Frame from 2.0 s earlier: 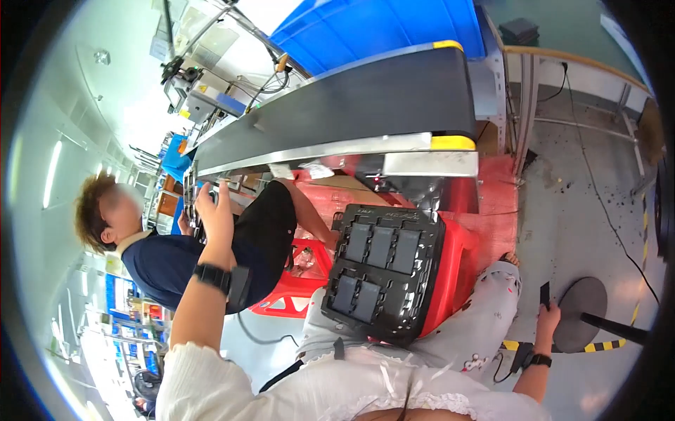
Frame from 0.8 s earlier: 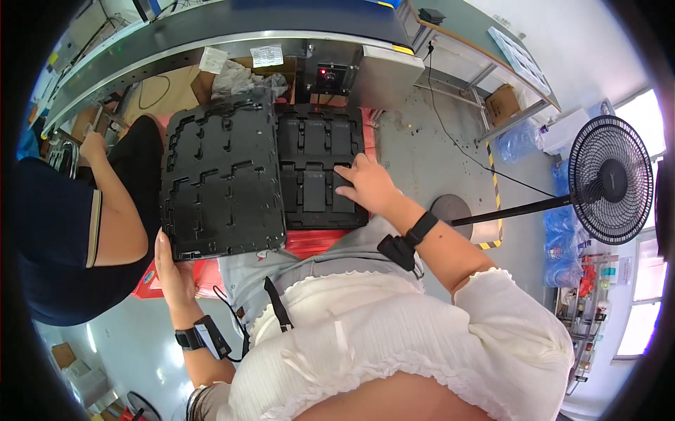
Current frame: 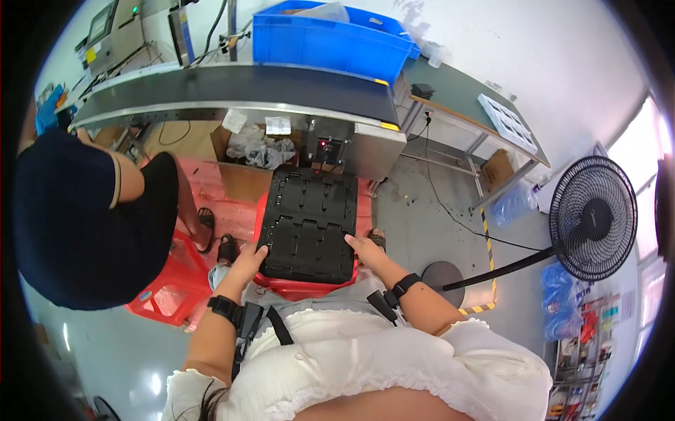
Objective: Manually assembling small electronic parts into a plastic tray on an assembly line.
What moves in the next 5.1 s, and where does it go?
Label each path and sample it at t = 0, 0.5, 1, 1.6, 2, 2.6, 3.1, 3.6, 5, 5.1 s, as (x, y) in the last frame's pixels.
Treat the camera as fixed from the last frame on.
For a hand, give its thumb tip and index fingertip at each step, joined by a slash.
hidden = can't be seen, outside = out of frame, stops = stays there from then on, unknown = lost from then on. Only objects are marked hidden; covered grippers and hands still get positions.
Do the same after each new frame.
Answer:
flat black battery: hidden hidden (166, 84) (166, 84) (166, 84) (166, 84) (166, 84) (327, 88) hidden hidden
left hand: (265, 247)/(267, 241) (271, 250)/(267, 245) (276, 278)/(269, 274) (210, 124)/(233, 128) (293, 230)/(302, 204) (275, 198)/(268, 168) (218, 108)/(220, 96) (221, 135)/(227, 121) (122, 264)/(125, 266) (116, 269)/(119, 272)
right hand: (345, 234)/(350, 240) (347, 234)/(349, 244) (356, 255)/(356, 260) (399, 331)/(398, 329) (397, 384)/(396, 385) (427, 291)/(430, 288) (411, 50)/(402, 53) (313, 78)/(321, 61) (319, 74)/(321, 73) (322, 74)/(326, 72)

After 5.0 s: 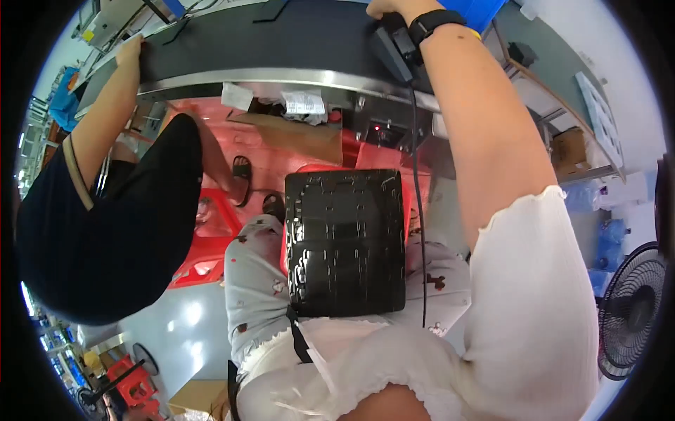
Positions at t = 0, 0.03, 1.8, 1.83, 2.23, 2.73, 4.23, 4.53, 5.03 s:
flat black battery: (271, 11) (271, 11) (351, 213) (352, 213) (379, 208) (378, 214) stops
flat black battery: (176, 31) (176, 31) (176, 31) (176, 31) (176, 31) (447, 46) hidden hidden hidden
flat black battery: hidden hidden (145, 56) (145, 56) (145, 56) (145, 56) (145, 56) (404, 27) (412, 138)
left hand: (143, 311)/(146, 308) (138, 321)/(142, 318) (311, 244)/(325, 201) (312, 249)/(327, 206) (350, 249)/(356, 210) (350, 248)/(359, 208) (324, 306)/(332, 268) (325, 313)/(327, 258) (335, 292)/(335, 245)
right hand: (374, 18)/(377, 16) (379, 18)/(384, 16) (340, 218)/(357, 193) (342, 218)/(359, 193) (371, 214)/(381, 192) (432, 37)/(454, 38) (367, 254)/(378, 221) (402, 21)/(423, 31) (423, 136)/(450, 154)

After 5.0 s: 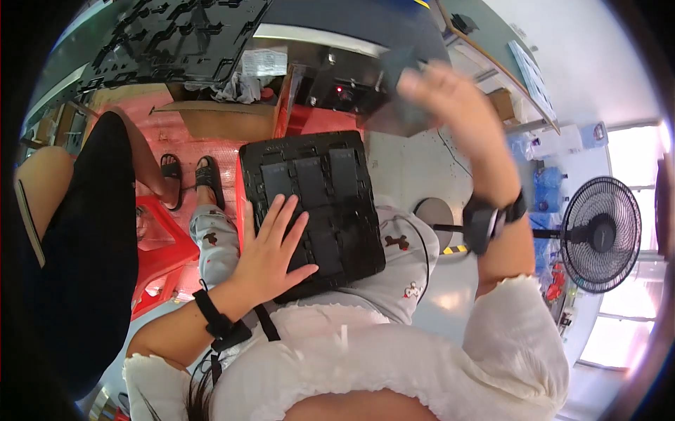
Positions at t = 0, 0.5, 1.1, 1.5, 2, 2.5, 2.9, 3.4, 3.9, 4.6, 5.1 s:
black plastic tray: (174, 40) (174, 40) (344, 26) (314, 222) (309, 196) (310, 201) (310, 219) (309, 220) (313, 214) stops
flat black battery: (403, 84) (346, 233) (359, 242) hidden hidden hidden hidden hidden hidden hidden hidden
flat black battery: hidden hidden hidden hidden (127, 1) (127, 1) (127, 1) (127, 1) outside (315, 190) (317, 188)
flat black battery: hidden hidden hidden hidden hidden hidden hidden hidden hidden outside (349, 63)
left hand: (313, 268)/(304, 216) (327, 183)/(337, 161) (274, 236)/(270, 196) (258, 216)/(257, 203) (257, 188)/(250, 176) (259, 191)/(257, 176) (261, 199)/(259, 189) (266, 215)/(263, 213) (249, 205)/(236, 164) outside (300, 121)/(324, 36)
right hand: (402, 87)/(426, 104) (347, 242)/(361, 236) (414, 101)/(411, 55) (311, 329)/(291, 296) (357, 193)/(363, 191) (361, 198)/(347, 194) (362, 233)/(349, 225) (371, 242)/(379, 237) outside (317, 181)/(310, 166) (307, 209)/(314, 177)

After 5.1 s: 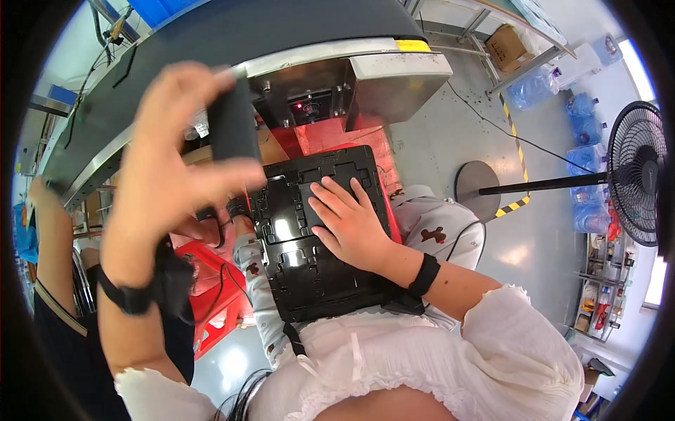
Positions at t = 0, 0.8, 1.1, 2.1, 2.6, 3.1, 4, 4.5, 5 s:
flat black battery: (233, 121) (284, 216) (275, 225) stops
flat black battery: (123, 66) (123, 66) (195, 106) (351, 199) (338, 209) stops
flat black battery: (72, 128) (72, 128) (99, 130) (215, 147) (300, 287) (293, 300) stops
flat black battery: hidden hidden hidden hidden (65, 136) (65, 136) (65, 136) outside (281, 121)
flat black battery: hidden hidden hidden hidden hidden (55, 153) (55, 153) (55, 153) (190, 20)
left hand: (249, 177)/(228, 81) (292, 237)/(289, 200) (139, 94)/(138, 60) (222, 190)/(193, 104) (305, 301)/(295, 269) (274, 209)/(251, 191) (283, 239)/(262, 214) (286, 238)/(259, 213) (287, 232)/(260, 209)
right hand: (317, 233)/(313, 200) outside outside (357, 233)/(351, 202) (356, 220)/(350, 193) (368, 214)/(375, 193) (336, 183)/(346, 71) (249, 3)/outside (202, 27)/(207, 10)

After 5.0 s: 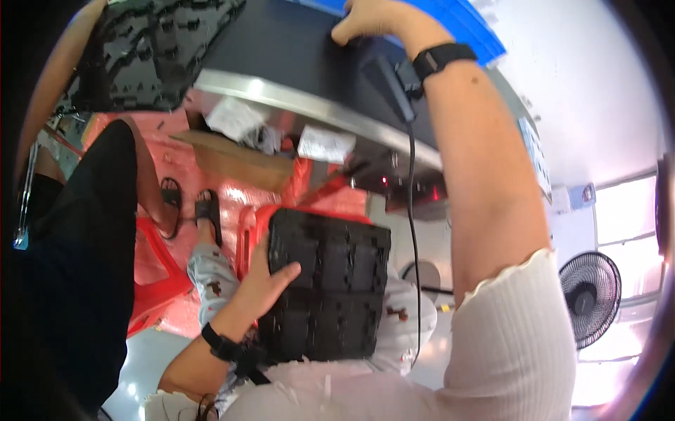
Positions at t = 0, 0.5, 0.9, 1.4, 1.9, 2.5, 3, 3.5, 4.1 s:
black plastic tray: (148, 51) (148, 51) (148, 51) (148, 51) (389, 133) (312, 283) (301, 268) (321, 283) (321, 283)
flat black battery: (376, 183) (354, 317) (337, 321) (351, 324) (351, 321) hidden hidden hidden hidden
flat black battery: (353, 35) hidden hidden hidden (321, 325) hidden hidden hidden hidden
flat black battery: hidden hidden hidden hidden (296, 41) (296, 41) (296, 41) (447, 80) (459, 149)
flat black battery: hidden hidden hidden hidden hidden (145, 21) (145, 21) (145, 21) (290, 26)
left hand: (296, 267)/(269, 232) (291, 251)/(276, 221) (273, 262)/(256, 233) (310, 334)/(325, 307) (313, 331)/(331, 299) (259, 263)/(242, 239) (246, 234)/(239, 232) (260, 274)/(252, 260) (296, 30)/(306, 6)
right hand: (344, 44)/(346, 29) (354, 334)/(348, 285) (337, 341)/(337, 298) (347, 332)/(353, 307) (454, 195)/(489, 162) (329, 327)/(333, 296) (316, 313)/(321, 282) (432, 89)/(434, 62) (459, 154)/(456, 125)

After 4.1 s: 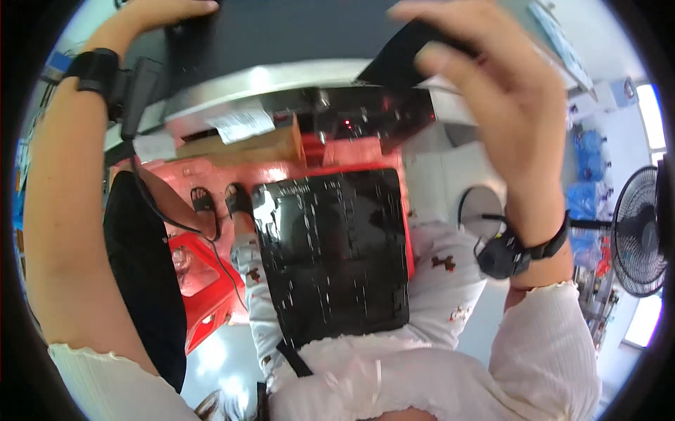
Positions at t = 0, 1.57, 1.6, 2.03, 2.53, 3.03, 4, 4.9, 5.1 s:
flat black battery: (406, 55) (339, 231) stops
flat black battery: (190, 21) (300, 237) stops
flat black battery: hidden outside outside (415, 170) (376, 223) (375, 231) stops
flat black battery: hidden (126, 33) (126, 33) (191, 8) (216, 56) (309, 303) (308, 315) (308, 315) hidden
flat black battery: hidden hidden hidden hidden hidden hidden outside (345, 294) (346, 293)
left hand: (207, 16)/outside (275, 228)/(275, 179) (253, 207)/(248, 150) (197, 14)/outside (220, 101)/(209, 26) (311, 317)/(312, 282) (317, 310)/(282, 269) (309, 297)/(270, 258) (334, 314)/(324, 276)
right hand: (441, 62)/(416, 22) outside outside (398, 156)/(370, 125) (355, 243)/(358, 207) (348, 265)/(358, 223) outside (350, 300)/(346, 273) (350, 298)/(353, 270)

